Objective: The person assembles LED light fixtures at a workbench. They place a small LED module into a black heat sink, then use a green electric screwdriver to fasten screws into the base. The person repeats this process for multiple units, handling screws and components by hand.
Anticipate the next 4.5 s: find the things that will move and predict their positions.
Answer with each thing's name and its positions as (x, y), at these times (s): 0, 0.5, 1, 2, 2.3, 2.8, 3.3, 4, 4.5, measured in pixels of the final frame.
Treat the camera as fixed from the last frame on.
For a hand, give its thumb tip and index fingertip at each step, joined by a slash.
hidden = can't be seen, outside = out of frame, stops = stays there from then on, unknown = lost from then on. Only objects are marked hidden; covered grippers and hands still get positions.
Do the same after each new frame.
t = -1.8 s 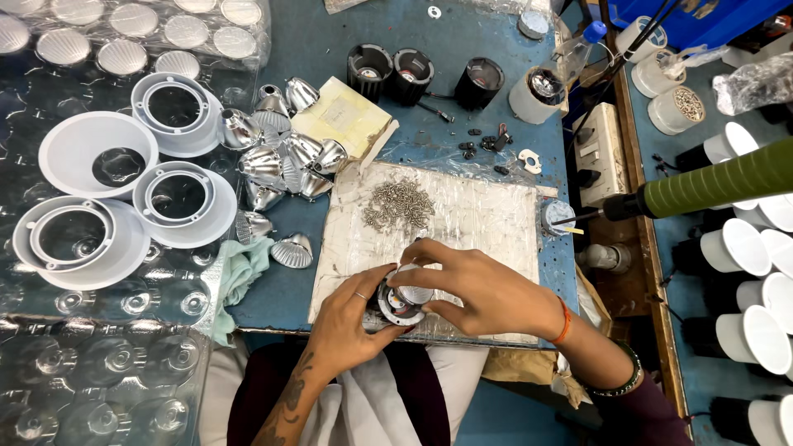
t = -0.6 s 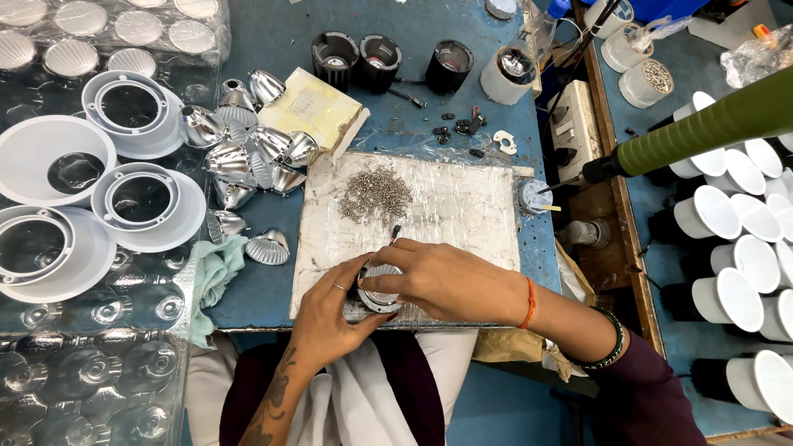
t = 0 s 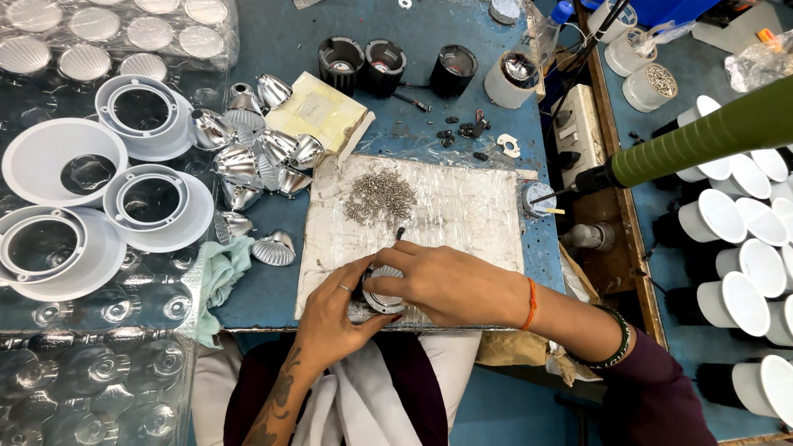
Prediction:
right hand: (414, 300)/(369, 285) (410, 302)/(370, 283) (418, 302)/(374, 278) (414, 300)/(373, 279) (415, 296)/(374, 285) (416, 294)/(377, 290) (411, 311)/(375, 291) (397, 313)/(393, 258) (403, 310)/(383, 267)

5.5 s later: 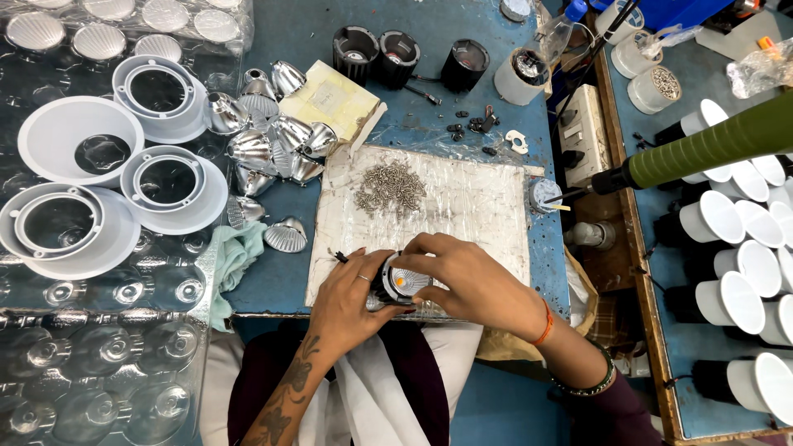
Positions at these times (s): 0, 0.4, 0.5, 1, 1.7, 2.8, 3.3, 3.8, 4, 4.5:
left hand: (402, 311)/(390, 251) (408, 311)/(389, 250) (409, 310)/(388, 251) (406, 311)/(390, 252) (408, 312)/(390, 254) (399, 313)/(388, 254) (402, 316)/(389, 258) (404, 312)/(394, 268) (403, 310)/(395, 272) (400, 311)/(394, 276)
right hand: (422, 299)/(394, 264) (423, 297)/(389, 263) (423, 294)/(388, 265) (420, 301)/(388, 267) (418, 302)/(387, 268) (414, 309)/(384, 269) (420, 309)/(395, 283) (422, 300)/(421, 270) (427, 315)/(431, 278) (426, 311)/(433, 278)

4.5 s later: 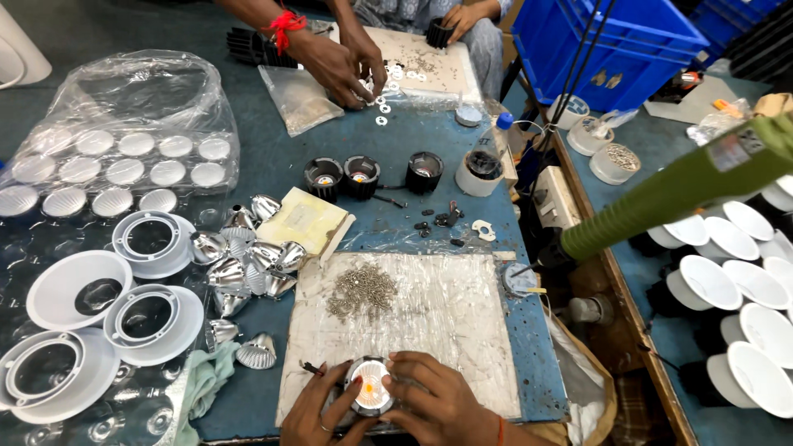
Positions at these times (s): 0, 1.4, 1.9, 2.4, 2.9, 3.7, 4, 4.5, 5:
black finned heat sink with wire: (369, 388) (375, 390) (382, 384) (343, 402) (283, 416) (398, 383) (387, 394) (369, 373) (388, 362)
ribbed silver reflector cup: (370, 384) hidden (378, 383) (343, 397) (287, 410) hidden hidden hidden hidden
white conical trim housing: (154, 323) (139, 333) (325, 298) (455, 308) (419, 381) (430, 370) (430, 370) (420, 372) (413, 383)
left hand: (374, 418)/(360, 380) (389, 417)/(345, 361) (388, 424)/(348, 364) (361, 442)/(326, 374) outside/(261, 364) (387, 441)/(378, 408) (389, 434)/(367, 357) (373, 415)/(354, 338) (394, 402)/(383, 326)
right hand: (386, 420)/(388, 382) (110, 384)/(88, 284) (339, 304)/(317, 259) (494, 304)/(444, 296) (410, 407)/(419, 346) (406, 434)/(418, 353) outside/(415, 370) (399, 414)/(445, 330) (401, 414)/(424, 318)

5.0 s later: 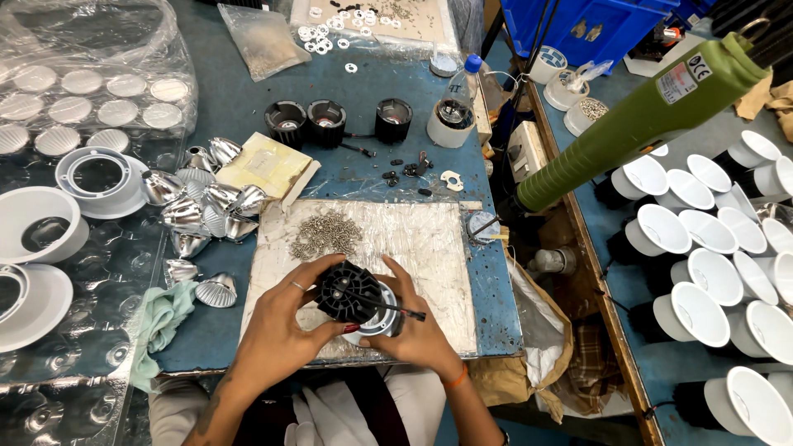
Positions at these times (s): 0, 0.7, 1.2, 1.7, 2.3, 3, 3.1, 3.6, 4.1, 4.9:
black finned heat sink with wire: (349, 294) (368, 299) (375, 298) (373, 296) (366, 292) (355, 301) stops
white conical trim housing: (374, 316) (365, 316) (372, 316) (368, 314) (365, 308) (350, 313) stops
green electric screwdriver: (629, 130) (629, 130) (629, 130) (629, 130) (629, 130) (608, 125) (606, 126) (577, 168) (577, 160) (448, 115)
left hand: (351, 326)/(342, 256) (365, 327)/(365, 262) (384, 330)/(383, 253) (379, 329)/(392, 273) (373, 323)/(384, 261) (319, 260)/(309, 246) (319, 254)/(315, 250) (313, 248)/(307, 247) (311, 248)/(306, 238) (310, 252)/(307, 245)
right hand: (362, 344)/(387, 256) (362, 335)/(403, 248) (368, 338)/(404, 249) (367, 334)/(401, 251) (377, 325)/(401, 243) (578, 174)/(592, 132) (572, 168)/(580, 123) (589, 197)/(547, 137) (605, 184)/(539, 133) (517, 137)/(437, 111)

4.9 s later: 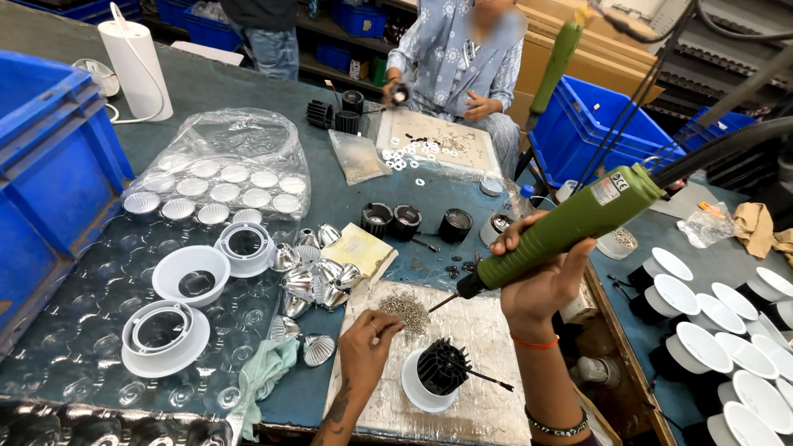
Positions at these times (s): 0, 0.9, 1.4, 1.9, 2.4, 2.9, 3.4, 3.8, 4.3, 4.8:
green electric screwdriver: (560, 230) (509, 177) (531, 199) (534, 185) (534, 218) (529, 241) (523, 242) (511, 151) (464, 117) (431, 120)
left hand: (399, 325)/(397, 318) (404, 333)/(403, 322) (401, 329)/(402, 324) (398, 331)/(398, 322) (397, 328)/(396, 320) (399, 327)/(396, 321) (398, 326)/(396, 317) (395, 326)/(394, 319) (405, 337)/(407, 331) (408, 341)/(406, 332)
right hand: (599, 247)/(534, 225) (533, 184)/(492, 174) (565, 210)/(505, 195) (568, 200)/(514, 177) (571, 233)/(507, 215) (567, 261)/(499, 238) (555, 259)/(493, 237) (531, 162)/(494, 146) (475, 111)/(458, 107) (435, 109)/(433, 107)

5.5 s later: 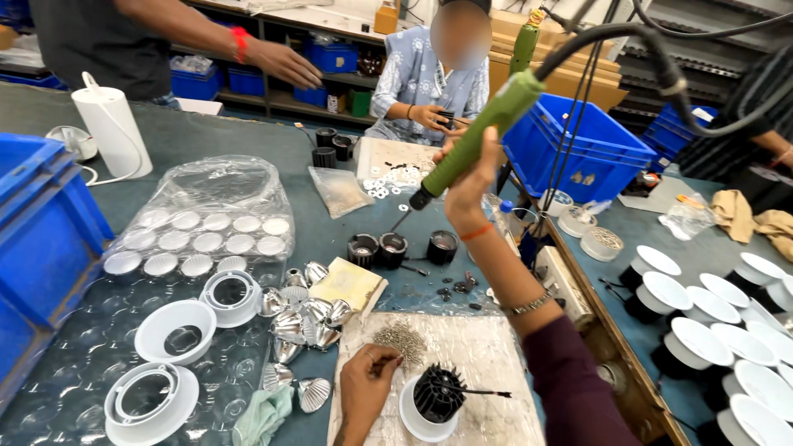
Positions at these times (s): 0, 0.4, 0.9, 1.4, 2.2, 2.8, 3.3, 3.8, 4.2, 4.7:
green electric screwdriver: (477, 139) (544, 214) (622, 288) (644, 316) (424, 138) (391, 147) (403, 153) (507, 206) (591, 296) (592, 313)
small metal screw: (400, 357) (402, 358) (402, 361) (427, 406) hidden hidden hidden hidden hidden hidden
left hand: (397, 362)/(397, 355) (398, 362)/(397, 354) (397, 366)/(397, 358) (418, 409)/(418, 398) (399, 380)/(398, 373) unknown
right hand: (495, 132)/(464, 131) (583, 218)/(512, 210) (680, 308)/(575, 289) (710, 351)/(581, 321) (403, 131)/(415, 124) (372, 143)/(387, 134) (383, 153)/(393, 144) (479, 214)/(478, 200) (639, 310)/(550, 273) (656, 327)/(548, 292)

